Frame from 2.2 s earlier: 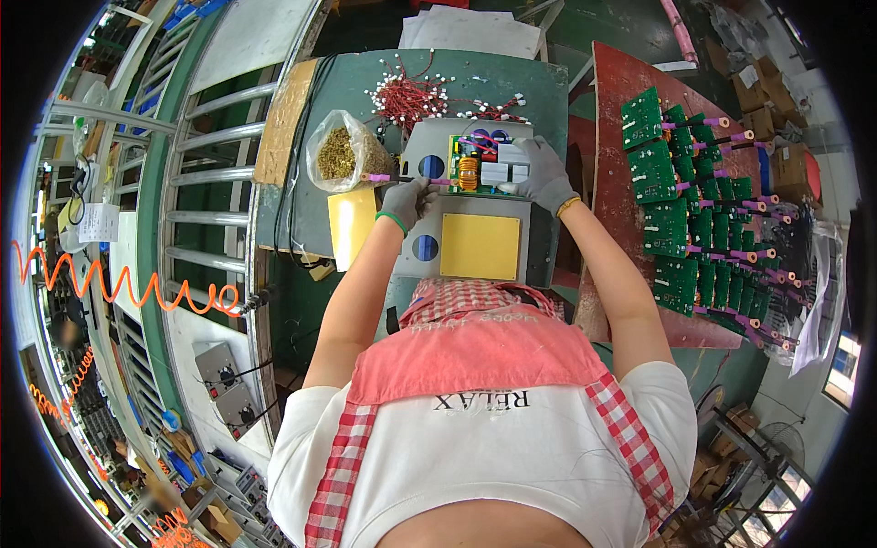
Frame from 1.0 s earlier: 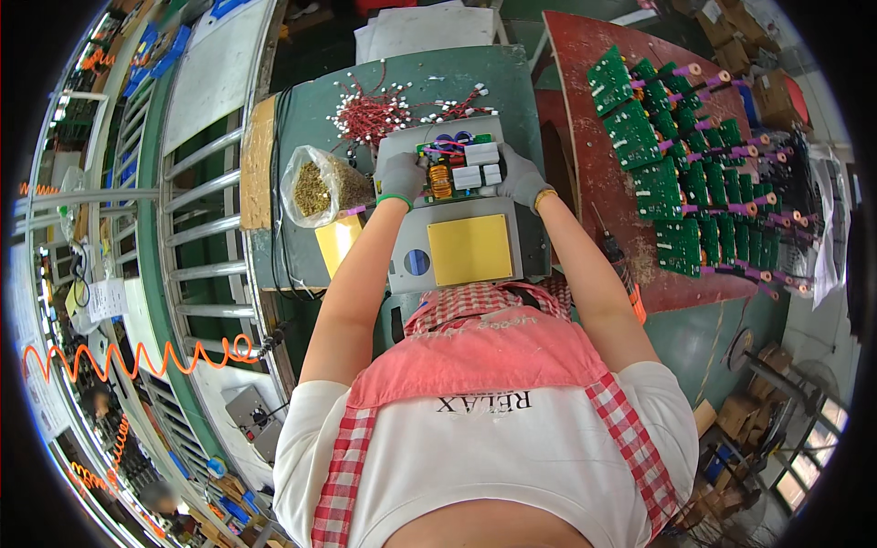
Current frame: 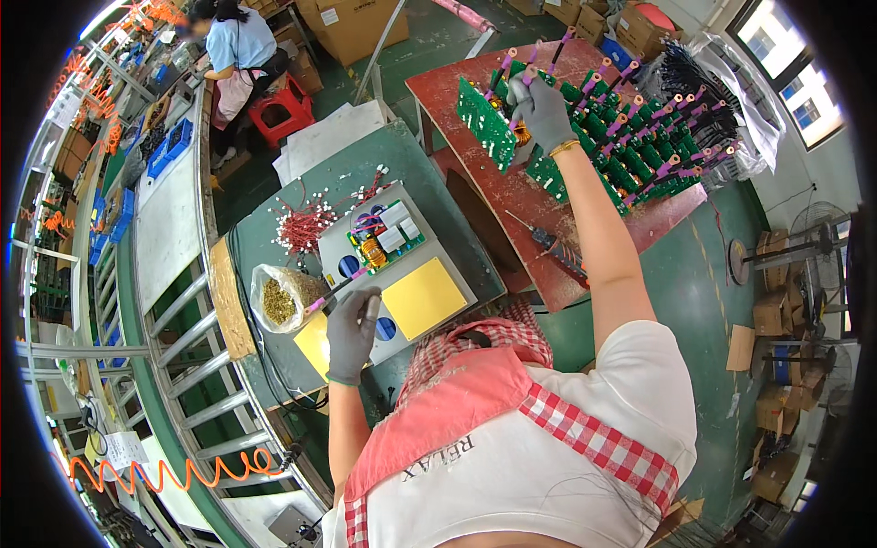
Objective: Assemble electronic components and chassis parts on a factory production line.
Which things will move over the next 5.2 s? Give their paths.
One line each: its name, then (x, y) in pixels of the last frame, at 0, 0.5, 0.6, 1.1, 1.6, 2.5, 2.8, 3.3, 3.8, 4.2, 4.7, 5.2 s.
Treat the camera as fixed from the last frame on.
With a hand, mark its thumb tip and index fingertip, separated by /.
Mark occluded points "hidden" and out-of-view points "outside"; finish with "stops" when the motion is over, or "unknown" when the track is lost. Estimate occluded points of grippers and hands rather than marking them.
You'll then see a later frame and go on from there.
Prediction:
green circuit board with copper coil and purple-tipped cable: (502, 136) (428, 274) (412, 292) (427, 300) stops
orange and black corded electric screwdriver: (559, 252) (559, 252) (559, 252) (559, 252) (559, 252) (559, 252) (559, 252) (559, 252) (559, 252) (571, 253) (579, 263) (641, 223)
left hand: (375, 298)/(375, 292) (416, 247)/(407, 231) (381, 266)/(385, 262) (354, 334)/(362, 324) (383, 344)/(395, 343) (396, 303)/(383, 304) (397, 302)/(379, 297) (395, 301)/(379, 294) (390, 299)/(370, 288) (287, 301)/(280, 294) (289, 299)/(288, 296) (255, 297)/(259, 294)
right hand: (521, 90)/(515, 83) (419, 205)/(418, 178) (424, 265)/(428, 217) (458, 317)/(448, 269) (455, 310)/(433, 271) (455, 314)/(445, 274) (455, 315)/(447, 271) (452, 315)/(445, 270) (458, 317)/(444, 263) (576, 249)/(549, 255) (580, 247)/(567, 238) (636, 208)/(641, 186)

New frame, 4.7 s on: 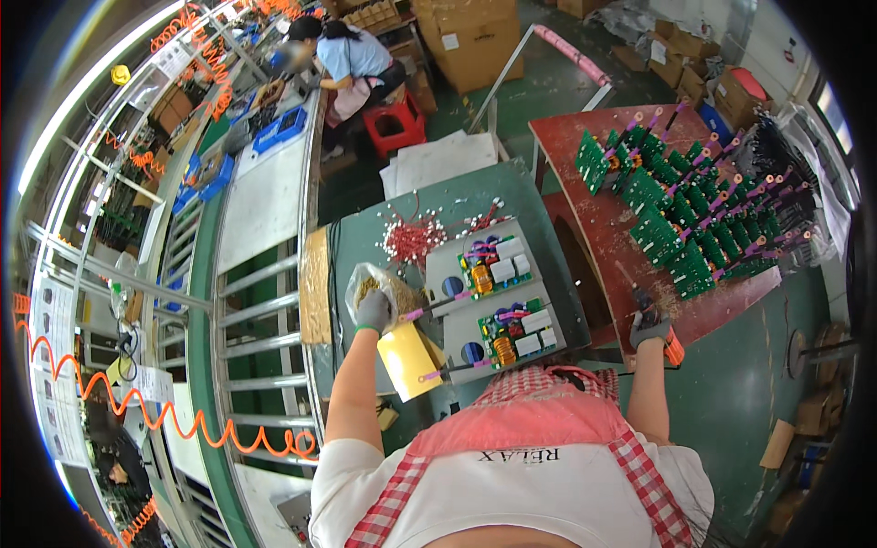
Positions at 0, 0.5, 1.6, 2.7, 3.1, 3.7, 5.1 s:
orange and black corded electric screwdriver: (658, 327) (726, 295) (597, 295) (518, 264) (508, 268) (475, 289) (597, 407)
handful of small brass screws: hidden (360, 297) (474, 322) hidden hidden hidden hidden
left hand: (379, 302)/(378, 298) (348, 290)/(353, 288) (464, 309)/(474, 308) (472, 330)/(478, 333) (492, 330)/(474, 330) (491, 330)/(476, 331) (498, 367)/(507, 374)
right hand: (661, 313)/(651, 302) (724, 280)/(730, 260) (607, 280)/(603, 234) (513, 270)/(512, 242) (498, 276)/(500, 253) (468, 308)/(462, 292) (609, 404)/(612, 363)

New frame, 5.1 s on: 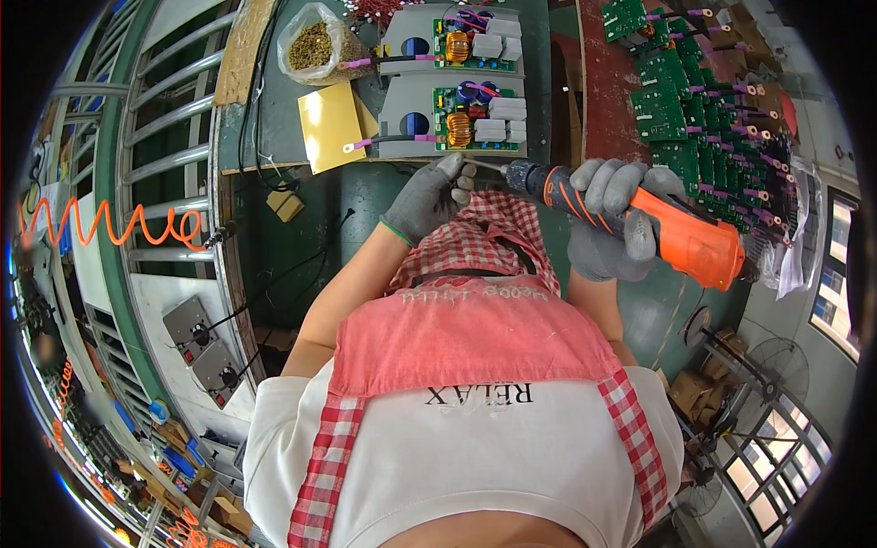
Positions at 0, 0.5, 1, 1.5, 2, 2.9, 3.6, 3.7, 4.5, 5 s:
orange and black corded electric screwdriver: (637, 219) (682, 229) (697, 227) (690, 209) (689, 212) (633, 155) (596, 113) (591, 106) (572, 105) (692, 205)
left hand: (450, 149)/(458, 162) (481, 164)/(487, 178) (518, 180)/(519, 187) (517, 174)/(525, 181) (522, 175)/(531, 182) (492, 156)/(493, 165) (498, 146)/(501, 154) (498, 145)/(502, 154) (495, 143)/(500, 153) (382, 186)/(394, 190)
right hand: (631, 229)/(661, 174) (673, 235)/(692, 192) (693, 230)/(704, 191) (686, 212)/(692, 176) (689, 215)/(698, 180) (608, 146)/(624, 120) (554, 127)/(556, 101) (551, 123)/(552, 98) (531, 124)/(531, 104) (701, 182)/(696, 172)

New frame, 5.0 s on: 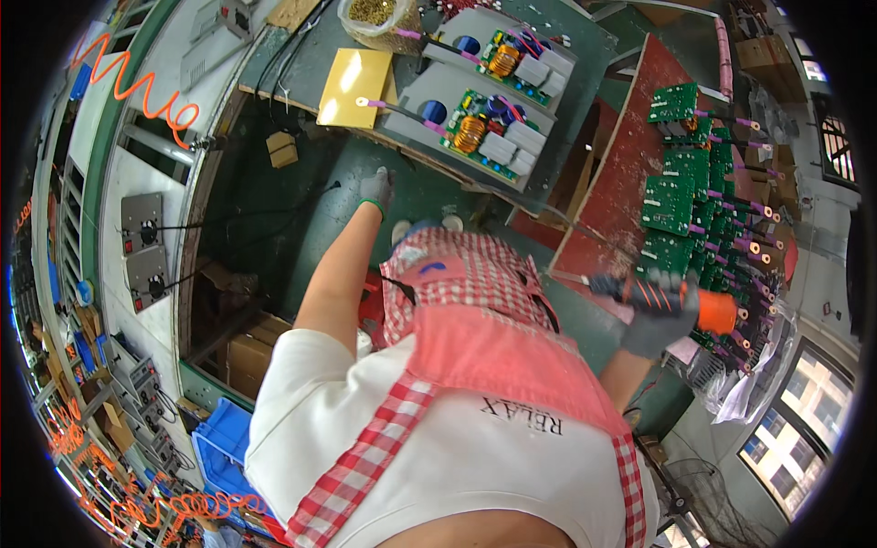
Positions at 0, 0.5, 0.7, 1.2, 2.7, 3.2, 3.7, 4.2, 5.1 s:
orange and black corded electric screwdriver: (671, 300) (628, 418) (591, 460) (535, 420) (534, 368) (445, 263) (403, 250) (454, 275) hidden
left hand: (382, 167)/(391, 177) (414, 134)/(422, 133) (409, 134)/(414, 134) (368, 149)/(374, 155) (343, 134)/(347, 144) (334, 140)/(343, 152) (393, 184)/(394, 189) (473, 230)/(483, 255) (466, 216)/(472, 235)
right hand: (689, 281)/(688, 271) (646, 401)/(643, 386) (611, 459)/(613, 440) (587, 460)/(582, 455) (607, 422)/(603, 419) (549, 409)/(546, 403) (500, 392)/(512, 379) (502, 345)/(515, 344) (497, 316)/(510, 309)

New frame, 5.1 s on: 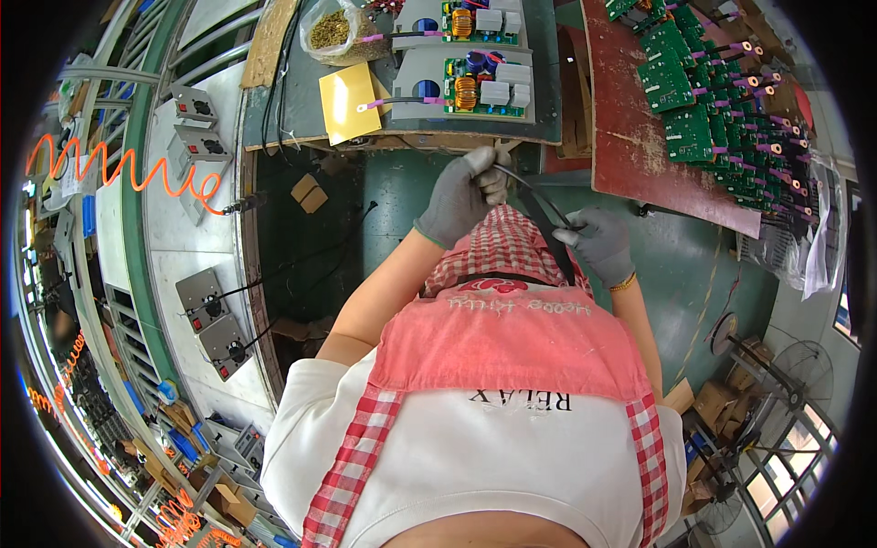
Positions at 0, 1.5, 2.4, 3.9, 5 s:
left hand: (487, 151)/(500, 167) (472, 169)/(481, 187) (569, 211)/(569, 228) (594, 217)/(590, 231) (653, 211)/(646, 221)
right hand: (560, 236)/(568, 225) (557, 214)/(565, 205) (553, 237)/(563, 230) (570, 252)/(575, 240) (548, 246)/(562, 217)

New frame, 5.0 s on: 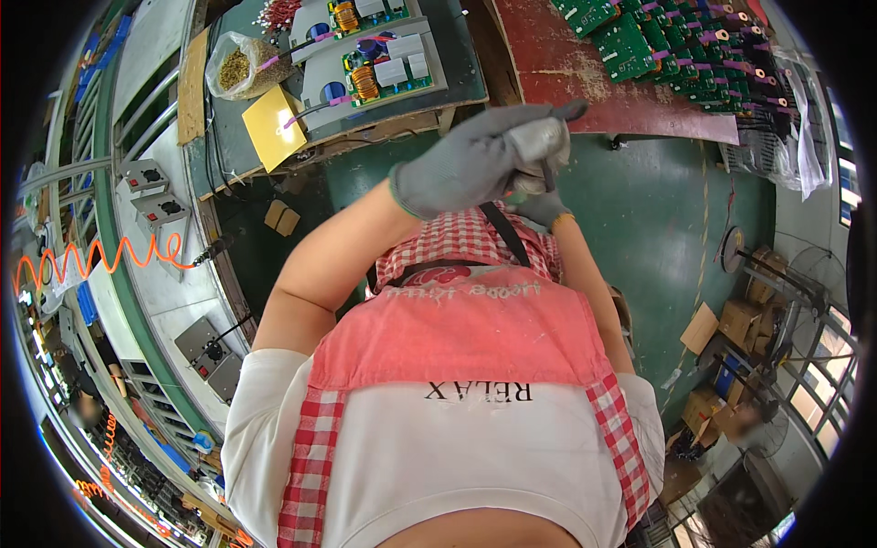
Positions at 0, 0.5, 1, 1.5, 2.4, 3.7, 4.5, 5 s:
orange and black corded electric screwdriver: hidden (530, 164) (684, 205) (677, 75) outside outside outside outside
left hand: (557, 136)/(561, 151) outside (486, 46)/(490, 59) (630, 133)/(592, 89) (356, 68)/(374, 61) (356, 14)/(376, 33) (333, 89)/(345, 84) (322, 77)/(330, 72)
right hand: (505, 206)/(514, 172) (520, 187)/(522, 162) (682, 227)/(680, 181) (710, 73)/(701, 43) outside outside outside outside

